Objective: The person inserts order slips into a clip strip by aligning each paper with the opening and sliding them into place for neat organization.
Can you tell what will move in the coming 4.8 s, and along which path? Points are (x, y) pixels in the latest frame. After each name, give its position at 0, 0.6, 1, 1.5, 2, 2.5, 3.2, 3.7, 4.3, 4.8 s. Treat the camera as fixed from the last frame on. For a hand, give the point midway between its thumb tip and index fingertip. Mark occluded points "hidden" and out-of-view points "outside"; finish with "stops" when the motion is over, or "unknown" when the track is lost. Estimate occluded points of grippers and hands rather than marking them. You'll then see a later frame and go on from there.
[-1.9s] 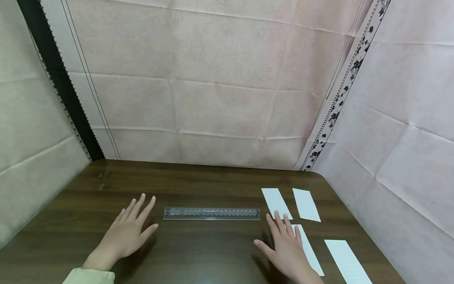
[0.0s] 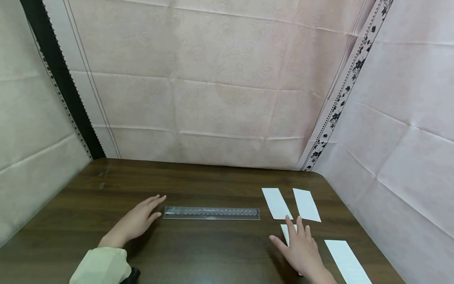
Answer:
white paper order slip: (291, 238) (291, 238) (291, 238) (295, 245) (294, 244) (294, 247) (299, 239) (299, 236) (293, 228) (291, 226)
right hand: (277, 226) (286, 228) (293, 240) (297, 246) (298, 247) (294, 247) (299, 235) (298, 225) (293, 221) (291, 220)

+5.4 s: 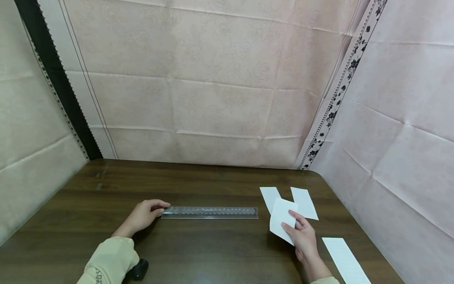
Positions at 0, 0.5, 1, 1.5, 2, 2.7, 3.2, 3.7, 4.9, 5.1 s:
white paper order slip: (284, 221) (277, 221) (273, 220) (269, 220) (266, 220) (264, 220) (261, 218) (257, 218) (248, 220) (246, 221)
right hand: (283, 217) (277, 217) (272, 217) (269, 217) (266, 217) (263, 216) (260, 215) (256, 215) (247, 217) (246, 218)

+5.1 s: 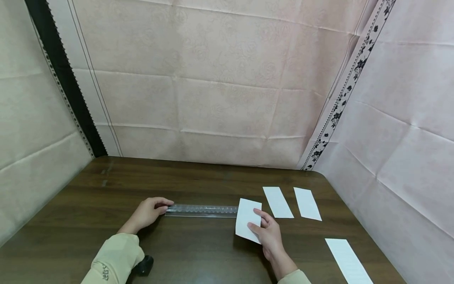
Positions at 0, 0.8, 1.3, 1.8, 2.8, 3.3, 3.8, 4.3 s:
white paper order slip: (249, 220) (243, 221) (241, 221) (239, 222) (232, 223) (230, 223) (227, 223) (225, 223)
right hand: (249, 217) (243, 218) (241, 218) (239, 218) (232, 219) (230, 219) (227, 219) (225, 219)

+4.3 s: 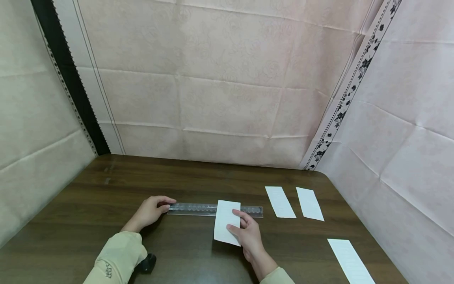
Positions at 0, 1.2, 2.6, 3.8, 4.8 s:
white paper order slip: (228, 222) (221, 223) (214, 225) (209, 225) (206, 226)
right hand: (227, 219) (221, 220) (213, 221) (209, 222) (206, 222)

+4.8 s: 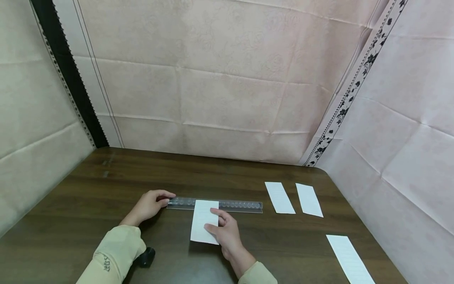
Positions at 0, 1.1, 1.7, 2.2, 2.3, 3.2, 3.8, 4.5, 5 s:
white paper order slip: (205, 222) (198, 221) (194, 224) (191, 224) (190, 224) (184, 224) (181, 225) (178, 226) (176, 226)
right hand: (205, 218) (199, 218) (194, 220) (191, 222) (190, 222) (184, 222) (181, 223) (178, 224) (175, 223)

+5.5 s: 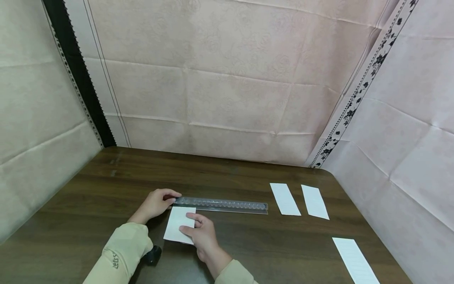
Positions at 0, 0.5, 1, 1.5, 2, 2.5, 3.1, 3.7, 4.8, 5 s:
white paper order slip: (180, 224) (179, 223) (179, 221) (179, 218) (180, 217) (181, 216) (185, 215) (189, 216) (192, 216) (192, 217)

